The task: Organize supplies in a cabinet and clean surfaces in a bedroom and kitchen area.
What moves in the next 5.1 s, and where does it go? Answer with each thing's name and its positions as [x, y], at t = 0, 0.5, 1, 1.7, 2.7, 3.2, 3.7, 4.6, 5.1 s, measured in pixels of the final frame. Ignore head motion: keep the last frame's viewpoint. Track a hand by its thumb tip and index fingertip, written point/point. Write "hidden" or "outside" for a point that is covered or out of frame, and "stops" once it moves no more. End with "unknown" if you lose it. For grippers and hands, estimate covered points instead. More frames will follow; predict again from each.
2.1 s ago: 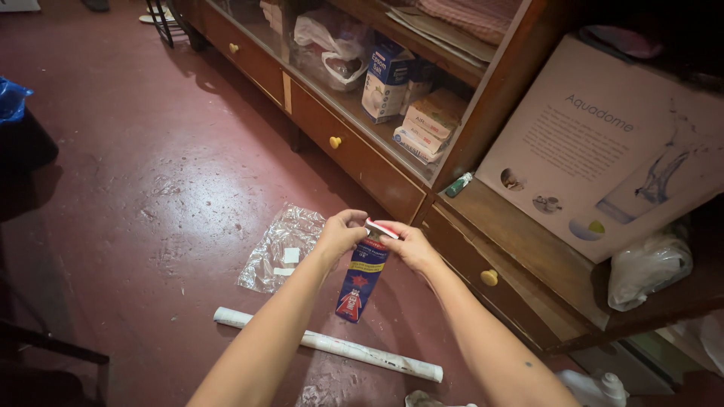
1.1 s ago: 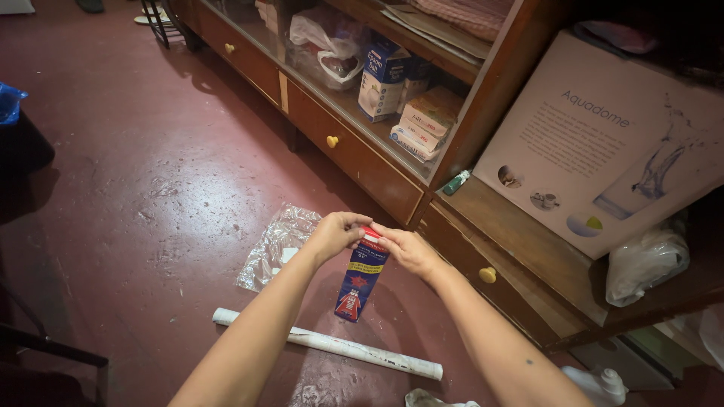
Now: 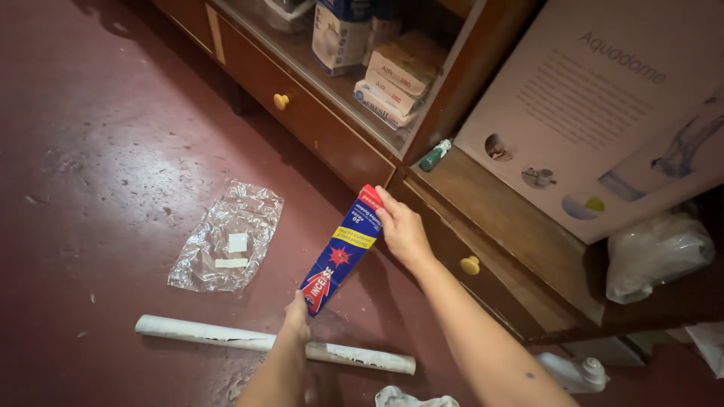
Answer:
blue and red incense box: [343, 251] [327, 220] [340, 179] [625, 219] outside outside stops
white paper roll: [275, 344] [275, 344] [275, 344] [275, 344] [275, 344] [275, 344] [275, 344] [307, 307] [334, 271]
left hand: [297, 288]/[308, 293] [242, 246]/[259, 250] [221, 163]/[223, 155] [562, 286]/[561, 231] outside outside [398, 242]/[387, 247] [303, 318]/[307, 302] [258, 251]/[257, 240]
right hand: [379, 209]/[379, 185] [399, 190]/[402, 171] [456, 186]/[449, 173] [677, 230]/[652, 204] [574, 260]/[549, 253] [518, 254]/[508, 252] [395, 261]/[389, 256] [350, 321]/[340, 288] [373, 293]/[368, 278]

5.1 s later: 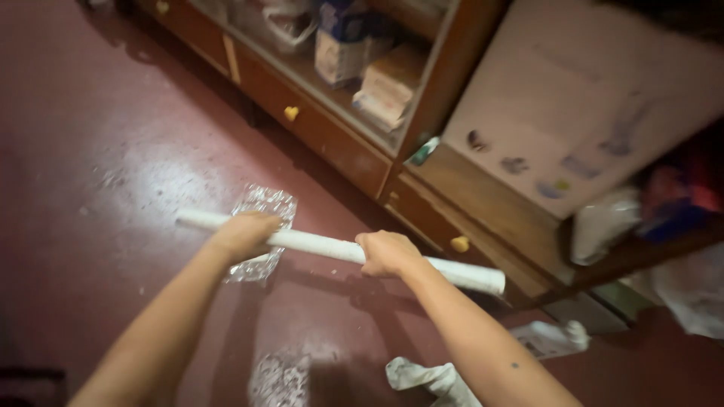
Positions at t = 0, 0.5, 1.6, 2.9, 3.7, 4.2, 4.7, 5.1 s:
white paper roll: [335, 249] [570, 253] outside outside outside hidden outside outside
left hand: [273, 241]/[272, 233] [360, 256]/[367, 217] outside outside [649, 380]/[632, 254] [274, 250]/[355, 176] [365, 75]/outside outside
right hand: [370, 270]/[366, 258] [515, 193]/[506, 180] outside outside [677, 186]/[638, 179] [602, 143]/[553, 139] outside outside

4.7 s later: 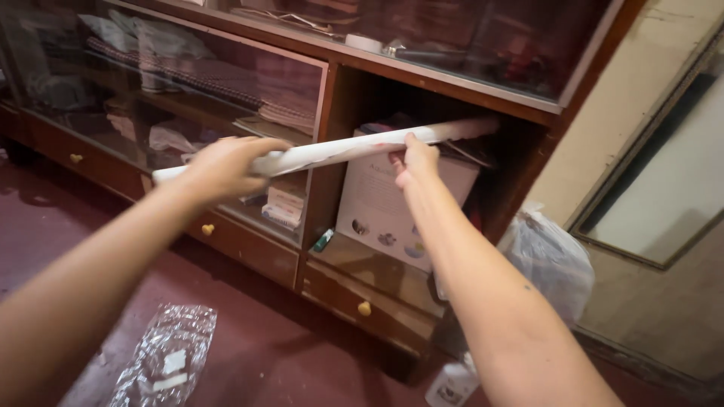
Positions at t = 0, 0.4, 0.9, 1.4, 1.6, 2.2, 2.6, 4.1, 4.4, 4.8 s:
white paper roll: [330, 151] [374, 120] [401, 113] [402, 121] [399, 123] hidden hidden hidden hidden hidden
white cleaning cloth: outside outside outside outside outside outside outside [337, 319] [341, 272] [362, 248]
left hand: [263, 185]/[283, 149] [362, 129]/[373, 120] [402, 113]/[408, 109] [392, 128]/[396, 123] [392, 128]/[402, 118] [319, 205]/[314, 221] [294, 315]/[297, 300] [335, 308]/[332, 301] [325, 271]/[331, 266] [343, 231]/[375, 236]
right hand: [410, 132]/[409, 131] [410, 119]/[410, 114] [432, 155]/[432, 129] [440, 164]/[440, 131] [435, 156]/[437, 126] [322, 218]/[323, 216] [328, 318]/[319, 308] [339, 321]/[337, 308] [357, 248]/[340, 255] [358, 252]/[375, 230]

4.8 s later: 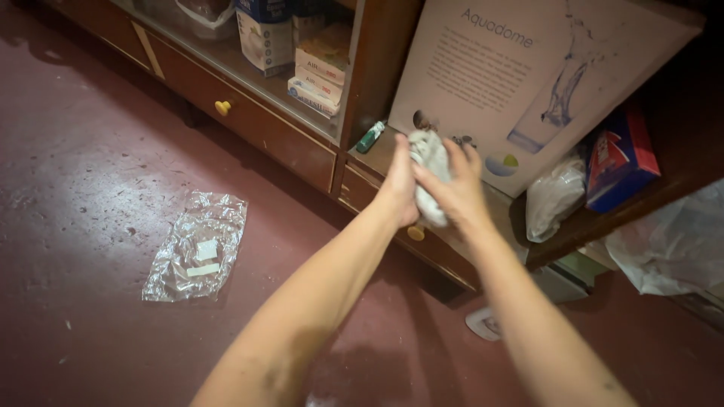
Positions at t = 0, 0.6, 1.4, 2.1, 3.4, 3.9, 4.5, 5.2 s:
white cleaning cloth: [429, 172] [423, 158] [399, 146] [493, 200] [443, 166] [489, 205] [434, 156] [427, 151]
left hand: [398, 136]/[445, 148] [374, 150]/[372, 136] [373, 146]/[375, 141] [482, 187]/[478, 190] [417, 190]/[435, 176] [505, 232]/[504, 213] [449, 185]/[439, 151] [440, 181]/[433, 149]
right hand: [417, 171]/[447, 139] [393, 189]/[421, 154] [381, 159]/[386, 138] [485, 189]/[491, 194] [488, 219]/[478, 212] [521, 220]/[509, 215] [497, 206]/[488, 200] [483, 194]/[481, 195]

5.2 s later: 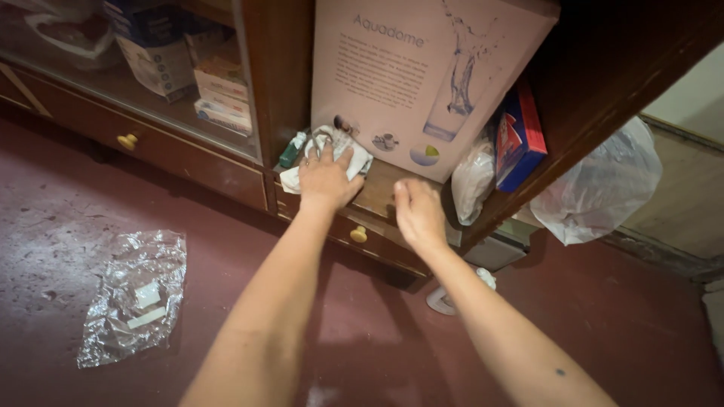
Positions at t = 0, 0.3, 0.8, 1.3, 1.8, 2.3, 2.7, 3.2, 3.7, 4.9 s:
white cleaning cloth: [330, 158] [380, 175] [422, 210] [393, 287] [388, 291] [280, 290] [131, 270] hidden hidden hidden
white cleaner bottle: [452, 294] [452, 294] [452, 294] [452, 294] [450, 285] [325, 322] [6, 259] hidden hidden hidden
left hand: [362, 179]/[351, 147] [411, 191]/[405, 173] [438, 235]/[438, 220] [398, 310]/[408, 299] [395, 313]/[401, 303] [293, 301]/[295, 285] [145, 280]/[134, 261] unknown
right hand: [399, 186]/[400, 186] [411, 184]/[415, 169] [416, 204]/[415, 205] [471, 273]/[472, 267] [465, 283]/[470, 268] [368, 302]/[372, 285] [191, 241]/[187, 220] unknown

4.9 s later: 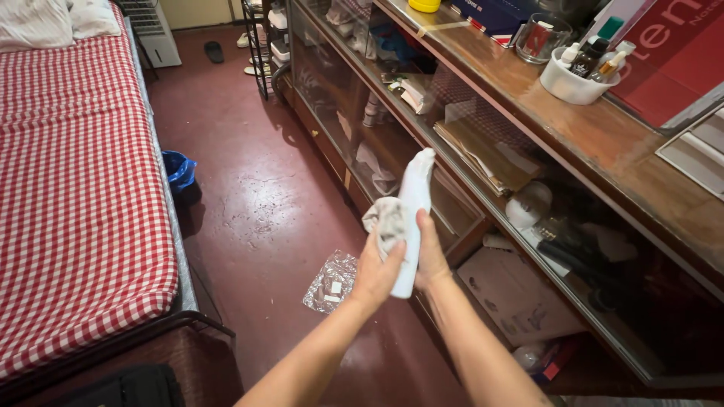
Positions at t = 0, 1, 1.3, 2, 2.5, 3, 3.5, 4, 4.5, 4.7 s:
white cleaning cloth: [386, 222] [370, 215] [440, 190] [547, 107] [522, 115] [382, 182] [369, 257] [368, 274] [359, 273] [356, 271]
white cleaner bottle: [412, 224] [410, 192] [492, 123] [688, 70] [700, 32] hidden hidden hidden hidden hidden
left hand: [404, 241]/[391, 213] [380, 214]/[380, 207] [444, 179]/[443, 168] [561, 80]/[562, 82] [525, 97]/[532, 98] [365, 161]/[396, 171] [336, 256]/[338, 257] [326, 293]/[309, 281] [326, 299]/[317, 281] [322, 300]/[317, 292]
right hand: [423, 211]/[394, 210] [397, 208]/[407, 191] [465, 158]/[481, 144] [647, 79]/[696, 70] [610, 89]/[678, 65] [371, 178]/[383, 168] [367, 257]/[371, 254] [365, 274]/[370, 270] [356, 273]/[359, 270] [352, 271]/[356, 269]

